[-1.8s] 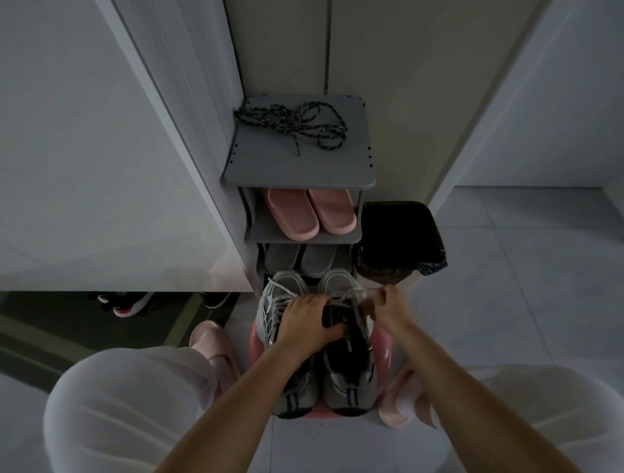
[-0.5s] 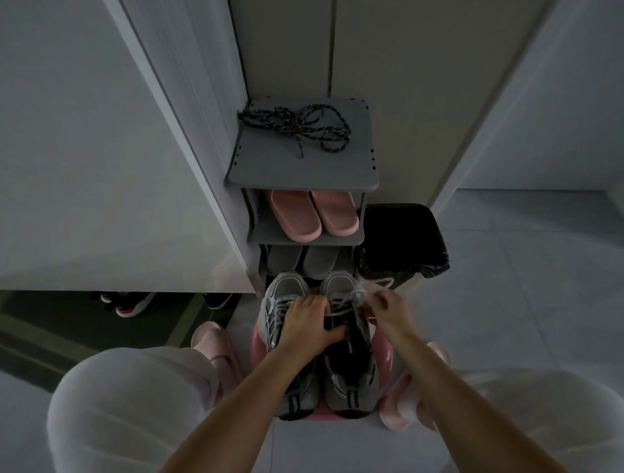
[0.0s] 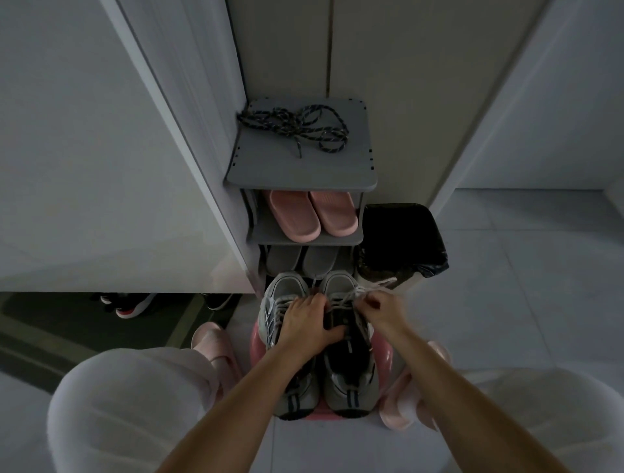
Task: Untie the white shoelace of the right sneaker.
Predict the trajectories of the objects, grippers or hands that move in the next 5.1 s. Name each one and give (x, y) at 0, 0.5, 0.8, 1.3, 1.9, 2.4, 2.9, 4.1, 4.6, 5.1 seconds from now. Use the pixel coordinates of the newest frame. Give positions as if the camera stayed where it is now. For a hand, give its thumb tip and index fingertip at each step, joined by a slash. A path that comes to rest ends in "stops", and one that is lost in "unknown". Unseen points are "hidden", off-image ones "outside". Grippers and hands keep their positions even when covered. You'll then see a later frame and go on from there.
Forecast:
white shoelace: (361, 295) (362, 298) (369, 295) (364, 300) (371, 294) (359, 301) (357, 298) (351, 298) (349, 296) (341, 293)
left hand: (345, 325)/(327, 305) (344, 323)/(325, 312) (344, 324)/(325, 312) (344, 324)/(327, 308) (343, 325)/(330, 297) (343, 325)/(331, 296) (344, 326)/(332, 299) (336, 282)/(328, 279) (334, 276)/(332, 281) (320, 260)/(315, 266)
right hand: (353, 301)/(361, 310) (356, 300)/(365, 311) (387, 282)/(382, 289) (379, 292)/(376, 300) (360, 299)/(366, 311) (386, 297)/(383, 293) (358, 299)/(368, 314) (351, 343)/(357, 307) stops

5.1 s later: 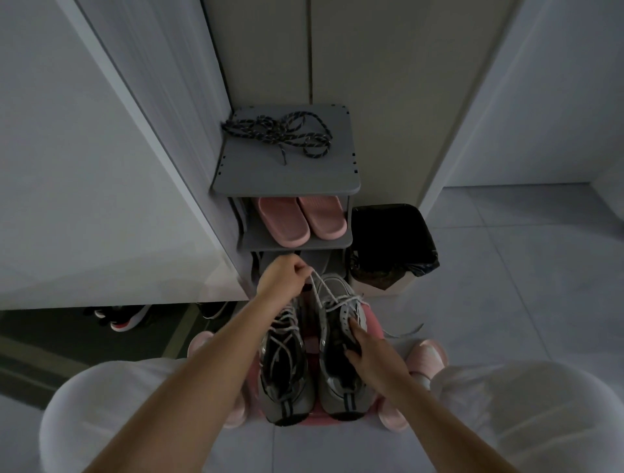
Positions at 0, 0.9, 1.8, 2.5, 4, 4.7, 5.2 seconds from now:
white shoelace: (331, 295) (336, 299) (332, 296) (327, 289) (332, 301) (337, 287) (340, 284)
left hand: (309, 264)/(305, 271) (324, 304)/(318, 301) (302, 286)/(306, 286) (293, 286)/(299, 287) (333, 315)/(315, 298) (338, 317)/(321, 294) (335, 317)/(320, 291)
right hand: (344, 345)/(347, 312) (347, 344)/(349, 311) (347, 344)/(349, 311) (348, 344)/(349, 310) (346, 292)/(346, 289) (345, 268)/(349, 269) (353, 275)/(355, 283)

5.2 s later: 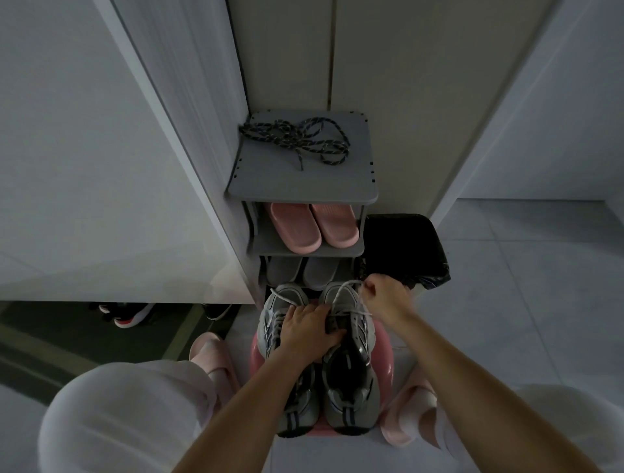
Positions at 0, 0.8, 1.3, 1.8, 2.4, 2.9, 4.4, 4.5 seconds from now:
white shoelace: (351, 295) (352, 294) (357, 294) (363, 294) (360, 297) (361, 296) (357, 248) (345, 255)
left hand: (345, 328)/(330, 300) (348, 325)/(323, 321) (352, 330)/(336, 321) (352, 330)/(336, 313) (352, 330)/(335, 304) (349, 332)/(333, 302) (351, 330)/(327, 297) (350, 330)/(326, 295)
right hand: (364, 285)/(366, 294) (359, 307)/(366, 316) (358, 307)/(369, 315) (354, 309)/(366, 316) (361, 305)/(366, 314) (355, 305)/(362, 315) (386, 186)/(376, 190) (367, 210)/(362, 214)

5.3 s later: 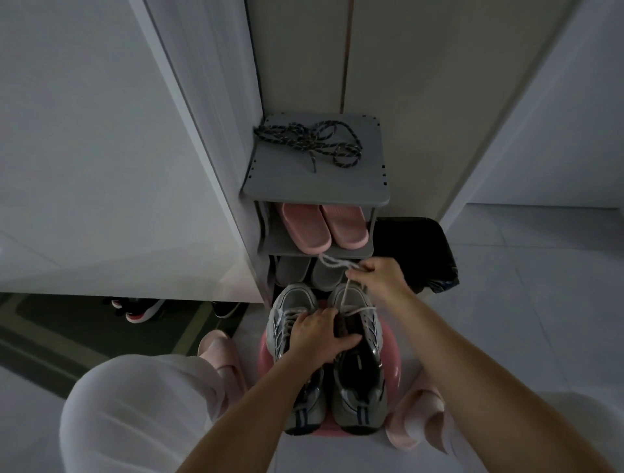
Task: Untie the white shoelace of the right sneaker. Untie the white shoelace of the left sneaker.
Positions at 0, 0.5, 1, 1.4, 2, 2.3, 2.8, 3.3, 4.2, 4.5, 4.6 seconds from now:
white shoelace: (346, 274) (380, 228) (353, 289) (357, 289) (358, 289) (353, 285) (395, 272) (438, 209) (438, 213) (411, 238) hidden
left hand: (359, 332)/(335, 308) (362, 332)/(340, 312) (341, 262)/(337, 283) (342, 292)/(333, 304) (329, 294)/(326, 306) (324, 284)/(325, 293) (397, 259)/(384, 256) (398, 255)/(398, 252) (410, 212)/(402, 197) (366, 247)/(361, 247) (352, 252)/(349, 252)
right hand: (345, 273)/(354, 279) (389, 180)/(393, 183) (361, 328)/(386, 328) (360, 337)/(386, 332) (358, 337)/(377, 341) (362, 331)/(373, 339) (392, 255)/(392, 257) (472, 163)/(473, 171) (451, 209)/(447, 210) (426, 227)/(438, 207) (431, 231)/(442, 212)

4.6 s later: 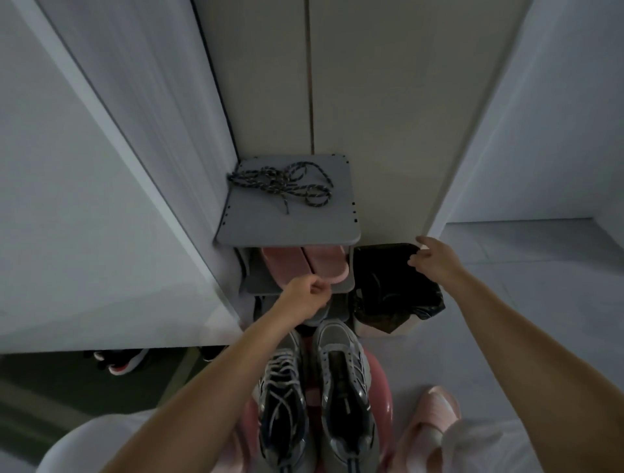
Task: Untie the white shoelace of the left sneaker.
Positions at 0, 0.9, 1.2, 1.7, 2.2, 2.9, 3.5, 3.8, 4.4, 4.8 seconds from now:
white shoelace: (281, 374) (278, 383) (279, 383) (280, 379) (282, 377) (287, 373) (299, 362) (292, 360) (291, 360) (280, 372)
left hand: (329, 290)/(327, 289) (277, 408)/(276, 365) (277, 399)/(276, 368) (277, 397)/(275, 364) (276, 397)/(274, 361) (276, 399)/(274, 358) (274, 407)/(271, 358) (275, 405)/(273, 358) (277, 404)/(273, 357) (265, 393)/(265, 397)
right hand: (407, 261)/(416, 241) (288, 380)/(296, 384) (287, 388)/(297, 390) (293, 384)/(300, 388) (303, 370)/(307, 375) (299, 375)/(305, 381) (331, 354)/(326, 363) (295, 381)/(300, 387) (324, 361)/(330, 370) (292, 403)/(295, 391)

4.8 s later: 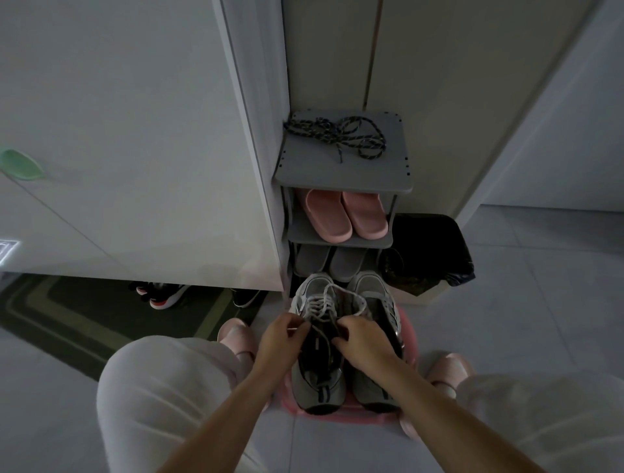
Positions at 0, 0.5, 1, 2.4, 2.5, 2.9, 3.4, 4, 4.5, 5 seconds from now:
white shoelace: (323, 306) (322, 303) (318, 302) (319, 302) (319, 301) (316, 300) (315, 299) (305, 297) (307, 289) (310, 292)
left hand: (308, 323)/(309, 325) (306, 301)/(303, 306) (291, 297)/(290, 301) (314, 310)/(304, 320) (311, 309)/(303, 316) (305, 309)/(295, 318) (304, 309)/(294, 319) (269, 263)/(272, 269) (281, 289)/(287, 297) (274, 284)/(278, 293)
right hand: (332, 333)/(334, 326) (334, 338)/(333, 338) (326, 341)/(323, 330) (295, 337)/(332, 327) (297, 342)/(332, 323) (295, 345)/(306, 339) (301, 388)/(300, 354) (295, 384)/(294, 359) stops

